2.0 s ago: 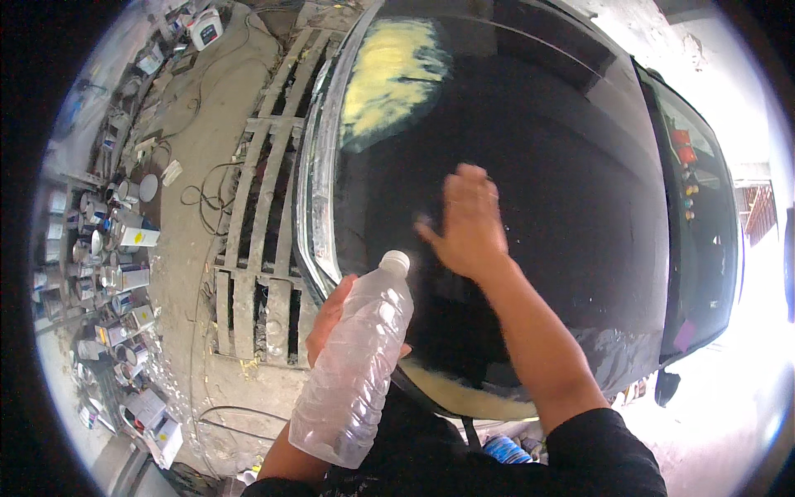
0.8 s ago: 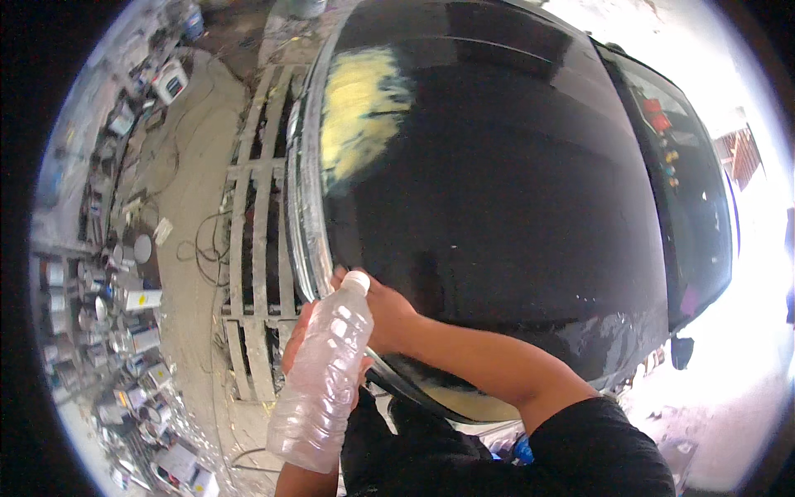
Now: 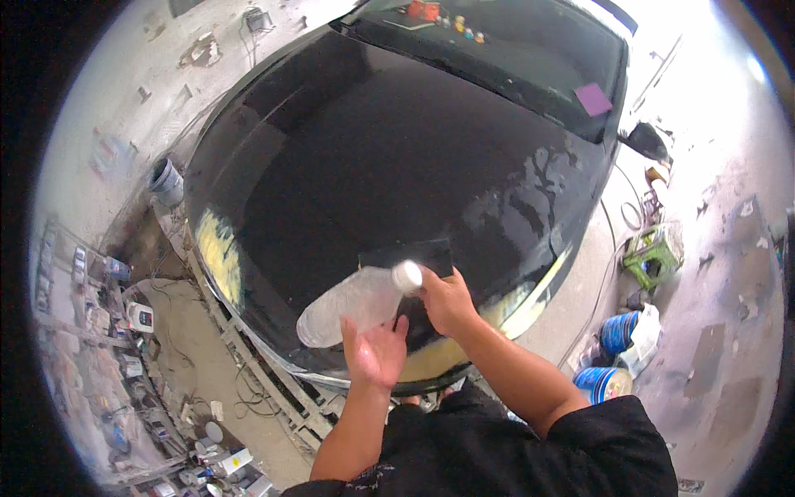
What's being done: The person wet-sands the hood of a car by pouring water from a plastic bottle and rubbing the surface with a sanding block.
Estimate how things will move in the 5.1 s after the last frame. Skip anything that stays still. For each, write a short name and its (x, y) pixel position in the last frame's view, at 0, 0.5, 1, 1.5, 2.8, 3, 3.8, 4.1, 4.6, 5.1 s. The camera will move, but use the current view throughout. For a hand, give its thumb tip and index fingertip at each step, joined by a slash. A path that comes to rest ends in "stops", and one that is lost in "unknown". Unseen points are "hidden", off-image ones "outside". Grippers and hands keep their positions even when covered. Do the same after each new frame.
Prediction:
clear plastic water bottle: (355, 303) (396, 292) (384, 285) (361, 264) (474, 143) (485, 131) (499, 112) (498, 114) (503, 113) (510, 115)
sanding block wrapped in dark sandpaper: (405, 261) (445, 273) (431, 286) (341, 233) (256, 233) (263, 201) (231, 215) (359, 108) (262, 168) (364, 119)
left hand: (337, 316)/(369, 290) (390, 301)/(402, 272) (392, 294)/(389, 267) (405, 271)/(382, 253) (269, 225)/(248, 227) (278, 196)/(258, 195) (240, 203)/(223, 212) (371, 109)/(352, 104) (275, 154)/(260, 167) (376, 125)/(368, 112)
right hand: (414, 269)/(410, 267) (449, 274)/(445, 269) (433, 267)/(428, 263) (414, 277)/(394, 223) (463, 149)/(457, 139) (476, 131)/(472, 127) (488, 113)/(489, 106) (486, 114)/(488, 108) (487, 109)/(490, 106) (491, 111)/(499, 108)

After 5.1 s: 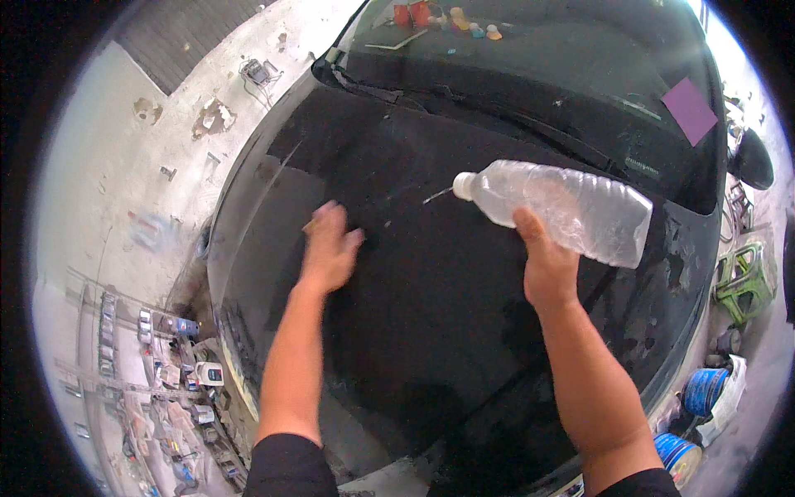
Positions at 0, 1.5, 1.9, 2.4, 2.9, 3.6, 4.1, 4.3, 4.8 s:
clear plastic water bottle: (559, 207) (570, 215) (644, 188) (683, 206) (699, 216) (707, 230) (704, 226) (700, 218) (684, 209)
sanding block wrapped in dark sandpaper: (333, 230) (344, 165) (529, 200) (449, 156) (507, 181) (607, 228) (618, 207) (566, 293) (559, 301)
left hand: (352, 235)/(338, 215) (364, 168)/(353, 148) (544, 226)/(542, 182) (474, 164)/(459, 142) (532, 195)/(518, 159) (614, 252)/(621, 204) (628, 239)/(624, 195) (564, 319)/(591, 268) (575, 317)/(582, 266)
right hand: (517, 212)/(535, 188) (515, 205)/(534, 190) (615, 173)/(620, 168) (676, 199)/(665, 187) (685, 202)/(684, 197) (691, 212)/(691, 208) (694, 211)/(690, 205) (694, 210)/(687, 203) (682, 207)/(671, 194)

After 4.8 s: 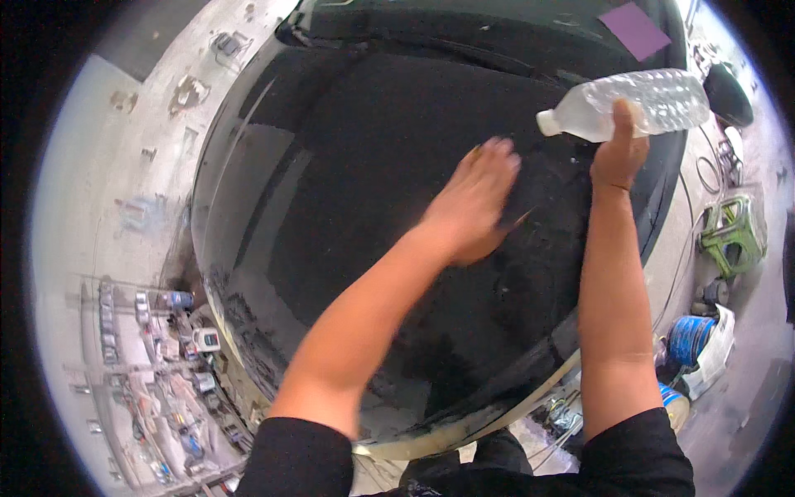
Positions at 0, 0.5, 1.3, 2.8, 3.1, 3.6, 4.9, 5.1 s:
clear plastic water bottle: (626, 106) (621, 103) (631, 104) (605, 99) (588, 98) (588, 100) (609, 99) (613, 101)
sanding block wrapped in dark sandpaper: (493, 193) (347, 348) (394, 272) (408, 191) (345, 125) (345, 107) (482, 90) (519, 163)
left hand: (514, 210)/(513, 158) (371, 374)/(360, 331) (417, 296)/(409, 241) (423, 199)/(400, 164) (369, 114)/(350, 124) (368, 99)/(353, 101) (505, 101)/(489, 69) (526, 191)/(531, 143)
right hand: (619, 101)/(612, 94) (619, 98)/(608, 90) (626, 104)/(619, 95) (587, 103)/(588, 91) (576, 101)/(575, 94) (571, 105)/(574, 95) (586, 98)/(592, 91) (596, 97)/(596, 92)

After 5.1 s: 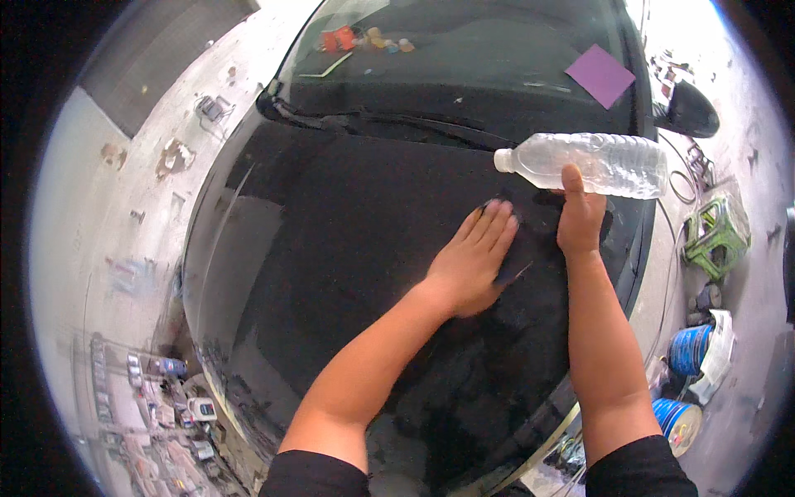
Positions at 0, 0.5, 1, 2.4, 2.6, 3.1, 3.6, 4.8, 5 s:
clear plastic water bottle: (584, 164) (574, 164) (575, 165) (581, 149) (492, 163) (433, 188) (424, 190) (441, 181) (436, 183)
sanding block wrapped in dark sandpaper: (497, 241) (421, 212) (257, 334) (268, 377) (264, 331) (246, 376) (298, 267) (245, 373) (294, 282)
left hand: (506, 268)/(507, 219) (440, 218)/(414, 192) (266, 323)/(253, 326) (280, 374)/(258, 359) (280, 328)/(259, 314) (255, 384)/(239, 359) (317, 266)/(296, 244) (246, 360)/(244, 368) (307, 274)/(289, 276)
right hand: (567, 165)/(566, 157) (567, 167)/(561, 159) (566, 169)/(561, 160) (569, 158)/(565, 146) (475, 176)/(477, 162) (417, 202)/(424, 184) (405, 210)/(418, 184) (425, 198)/(439, 174) (422, 200)/(432, 176)

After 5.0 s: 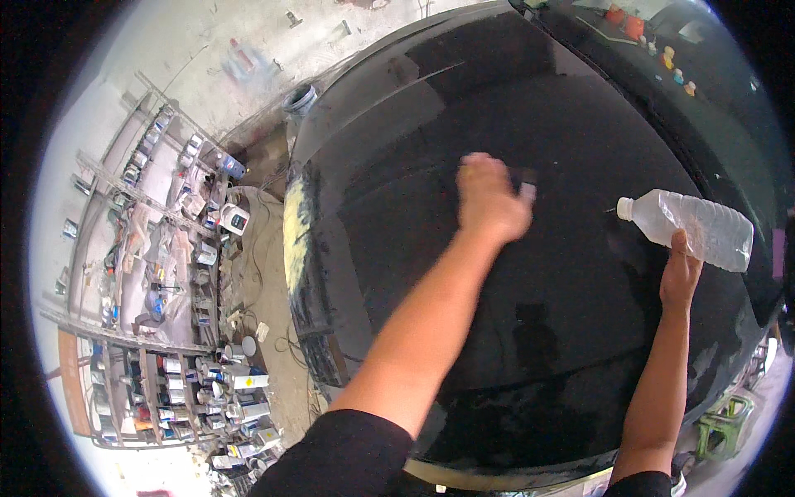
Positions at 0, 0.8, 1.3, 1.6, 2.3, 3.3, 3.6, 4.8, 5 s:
clear plastic water bottle: (689, 226) (687, 223) (677, 216) (677, 215) (677, 211) (682, 214) (691, 228) (684, 213) (682, 210)
sanding block wrapped in dark sandpaper: (503, 181) (582, 281) (569, 313) (347, 344) (366, 333) (352, 247) (428, 279) (315, 336) (310, 273)
left hand: (528, 187)/(499, 171) (593, 318)/(598, 260) (576, 338)/(577, 287) (366, 333)/(333, 323) (393, 327)/(352, 322) (377, 241)/(350, 242) (446, 278)/(408, 249) (328, 326)/(302, 322) (323, 267)/(300, 266)
right hand: (680, 230)/(682, 215) (680, 225)/(674, 213) (674, 218)/(668, 204) (674, 216)/(666, 203) (674, 216)/(671, 200) (680, 223)/(674, 206) (686, 238)/(684, 216) (685, 220)/(675, 206) (676, 217)/(668, 205)

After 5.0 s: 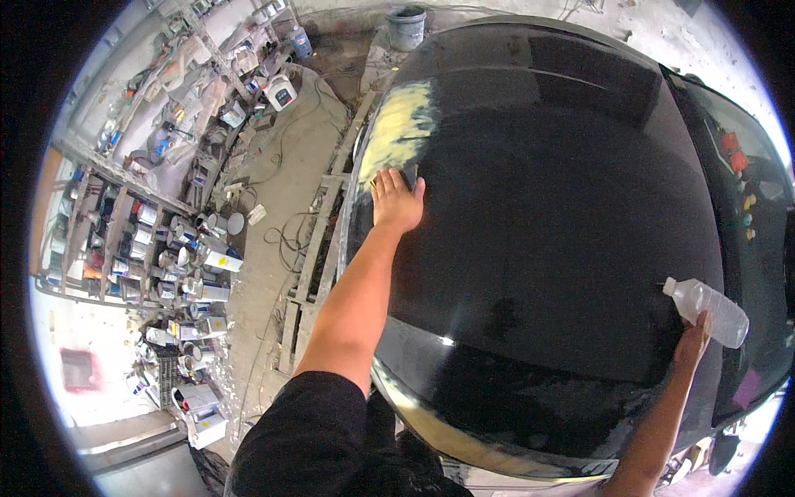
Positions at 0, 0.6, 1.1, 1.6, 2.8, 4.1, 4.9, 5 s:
clear plastic water bottle: (708, 311) (681, 327) (676, 319) (675, 324) (673, 335) (692, 303) stops
sanding block wrapped in dark sandpaper: (399, 181) (368, 213) (360, 252) (414, 223) (523, 167) (412, 123) (473, 86) (487, 80)
left hand: (421, 183)/(388, 169) (388, 217)/(362, 201) (385, 250)/(351, 240) (442, 225)/(404, 205) (543, 180)/(521, 157) (444, 123)/(421, 115) (491, 85)/(471, 77) (505, 78)/(483, 73)
right hand: (704, 313)/(700, 302) (673, 330)/(676, 318) (670, 323)/(673, 310) (668, 327)/(672, 313) (665, 334)/(673, 324) (685, 297)/(692, 294) (675, 277)/(689, 280) (672, 278)/(689, 282)

